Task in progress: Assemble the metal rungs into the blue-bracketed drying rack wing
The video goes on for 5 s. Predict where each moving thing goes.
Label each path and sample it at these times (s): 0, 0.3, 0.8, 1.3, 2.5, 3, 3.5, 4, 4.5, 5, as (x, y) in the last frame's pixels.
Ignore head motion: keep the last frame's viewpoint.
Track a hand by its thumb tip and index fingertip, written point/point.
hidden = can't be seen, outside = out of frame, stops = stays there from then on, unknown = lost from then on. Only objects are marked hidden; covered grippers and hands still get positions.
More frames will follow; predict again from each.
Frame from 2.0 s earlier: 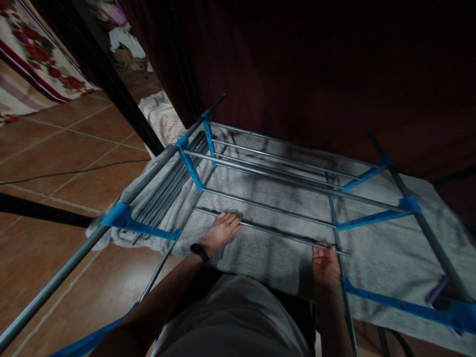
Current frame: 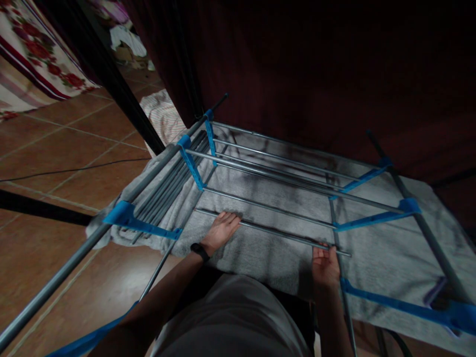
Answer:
right hand: (334, 247)/(330, 248) (332, 247)/(330, 249) (330, 248)/(328, 247) (329, 247)/(327, 248) stops

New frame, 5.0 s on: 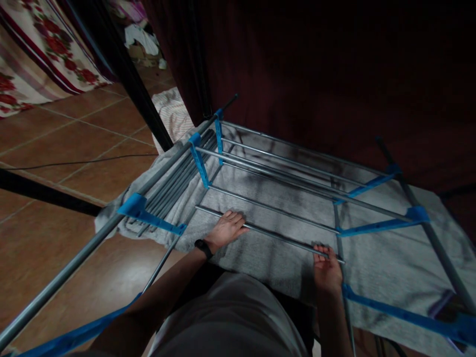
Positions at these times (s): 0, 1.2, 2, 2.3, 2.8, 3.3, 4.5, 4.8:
silver metal rod: (269, 233) (270, 232) (266, 230) (263, 226) (258, 222) (256, 220) (259, 220) (264, 221)
left hand: (248, 231)/(243, 226) (249, 229)/(244, 226) (249, 228)/(246, 222) (249, 226)/(244, 222) (248, 224)/(245, 220) (246, 221)/(242, 220) stops
right hand: (329, 251)/(329, 252) (327, 252)/(329, 249) (325, 249)/(328, 246) (325, 248)/(330, 246) (326, 246)/(329, 246) (327, 237)/(330, 240) (325, 237)/(328, 239) (325, 240)/(327, 241)

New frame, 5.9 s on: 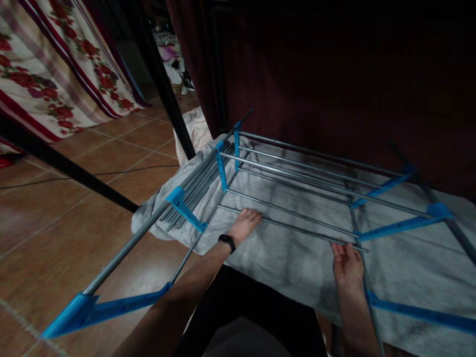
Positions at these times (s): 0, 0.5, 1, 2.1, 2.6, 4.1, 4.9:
silver metal rod: (287, 225) (288, 226) (287, 226) (286, 225) (276, 221) (282, 222) (288, 230)
left hand: (261, 223)/(261, 219) (258, 222)/(262, 221) (258, 221)/(261, 220) (253, 217)/(256, 213) (257, 218)/(258, 215) stops
right hand: (346, 244)/(351, 253) (346, 245)/(352, 253) (346, 245)/(351, 253) (347, 244)/(351, 253) (348, 241)/(352, 245) (355, 236)/(355, 240) (345, 248)/(343, 248)

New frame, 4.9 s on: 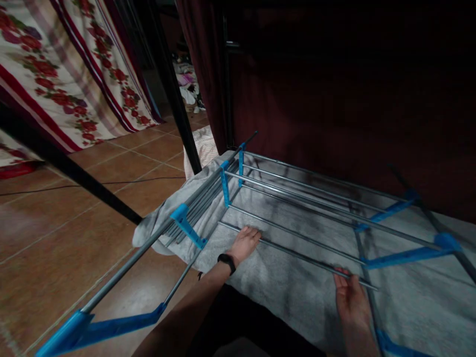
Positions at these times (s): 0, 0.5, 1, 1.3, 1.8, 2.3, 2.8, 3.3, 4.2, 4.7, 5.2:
silver metal rod: (290, 252) (290, 251) (292, 253) (291, 252) (290, 251) (290, 249) (290, 250) (290, 250) (288, 250) (283, 243) (283, 244)
left hand: (258, 239)/(259, 240) (258, 240)/(261, 241) (268, 247)/(262, 243) (268, 248)/(261, 244) (267, 247)/(261, 244) (267, 245)/(261, 243) (260, 240)/(263, 244) (267, 244)/(267, 240) (258, 242)/(266, 241) (259, 239)/(264, 236) (262, 239)/(262, 235)

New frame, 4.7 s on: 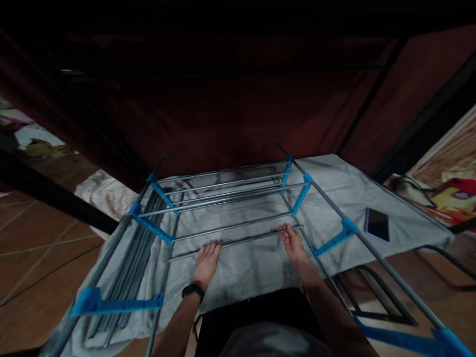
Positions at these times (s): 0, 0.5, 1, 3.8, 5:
silver metal rod: (239, 241) (238, 241) (235, 240) (245, 250) (249, 248)
left hand: (218, 252)/(222, 246) (220, 251)/(220, 246) (215, 254)/(214, 252) (219, 259)/(217, 259) (213, 262)/(220, 256)
right hand: (287, 226)/(289, 228) (288, 223)/(290, 227) (291, 216)/(290, 218) (295, 234)/(299, 233) unknown

